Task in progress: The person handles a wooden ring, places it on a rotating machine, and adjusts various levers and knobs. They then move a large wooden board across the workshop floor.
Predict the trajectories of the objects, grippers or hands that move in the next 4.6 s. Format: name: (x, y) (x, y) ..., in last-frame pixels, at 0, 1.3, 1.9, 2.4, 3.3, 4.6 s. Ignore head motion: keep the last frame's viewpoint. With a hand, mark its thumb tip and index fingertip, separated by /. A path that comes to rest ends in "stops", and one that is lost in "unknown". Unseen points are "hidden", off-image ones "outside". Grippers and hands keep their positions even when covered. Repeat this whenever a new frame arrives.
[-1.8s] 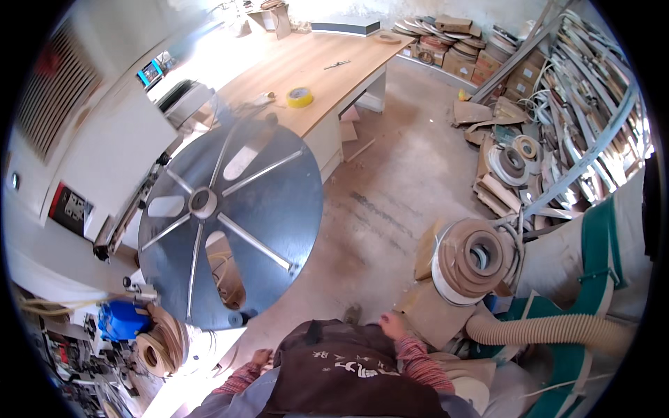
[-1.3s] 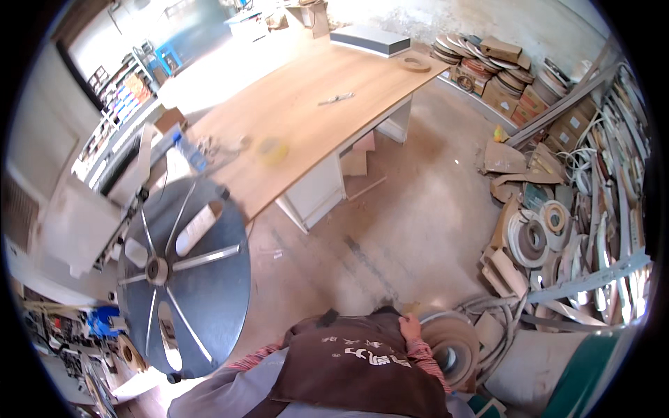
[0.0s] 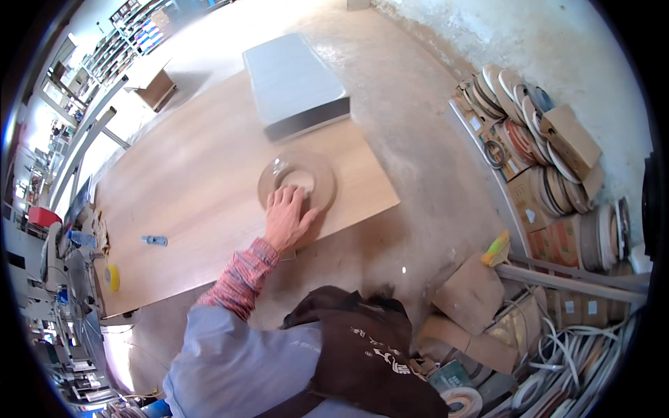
wooden ring (roll of brown edge banding): (297, 183) (284, 101) (278, 230) (294, 192) stops
left hand: (312, 211)/(303, 193) (291, 154)/(281, 171) (269, 249)/(264, 272) (229, 209)/(217, 229) (230, 103)/(227, 109) (138, 109)/(138, 115)
right hand: (404, 348)/(403, 348) (442, 119)/(442, 122) (418, 94)/(419, 96) (375, 76)/(376, 78) (293, 71)/(294, 73) (126, 112)/(128, 117)

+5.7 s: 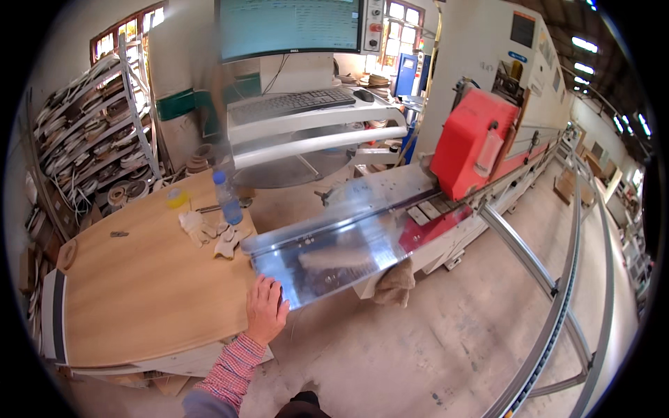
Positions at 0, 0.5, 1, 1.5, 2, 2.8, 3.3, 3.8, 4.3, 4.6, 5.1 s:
metal support rail with orange and black rollers: (566, 282) (533, 247) (518, 254) (522, 254) stops
left hand: (290, 308)/(281, 288) (291, 309)/(288, 292) (276, 299)/(277, 283) (252, 264)/(257, 245) (320, 339)/(321, 322) outside outside outside outside outside unknown
right hand: (441, 393)/(427, 383) (411, 374)/(394, 365) (396, 365)/(376, 356) (390, 362)/(365, 349) outside unknown

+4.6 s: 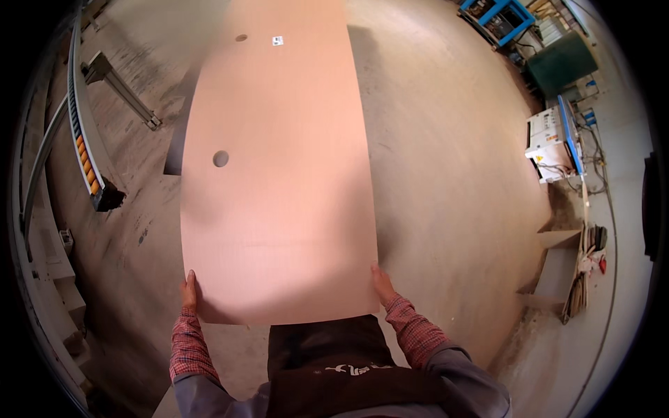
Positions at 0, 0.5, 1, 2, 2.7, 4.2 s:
large wooden board with three holes: (277, 84) (310, 80) (272, 73) (272, 73) (272, 73) (302, 74)
left hand: (191, 271)/(190, 273) (240, 302)/(220, 300) (319, 351)/(315, 361) (376, 220)/(381, 217) (372, 148)/(364, 144) (378, 169)/(360, 166)
right hand: (372, 262)/(363, 270) (330, 274)/(321, 283) (388, 222)/(386, 227) (336, 39)/(338, 43) (268, 10)/(262, 6) outside

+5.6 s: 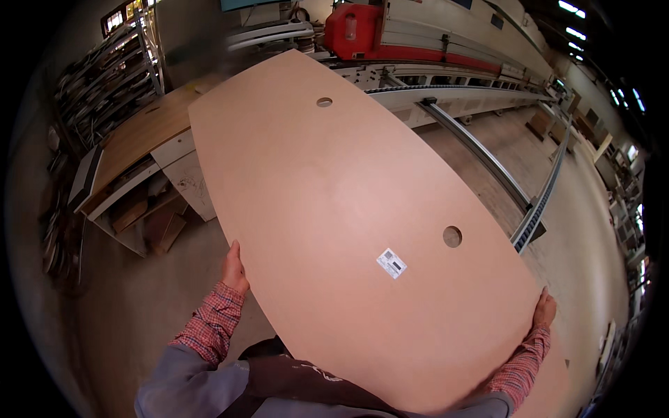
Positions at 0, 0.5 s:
large wooden board with three holes: (382, 256) (384, 209)
left hand: (236, 237)/(251, 234) (261, 190)/(272, 193)
right hand: (545, 286)/(540, 301) (533, 257)/(529, 274)

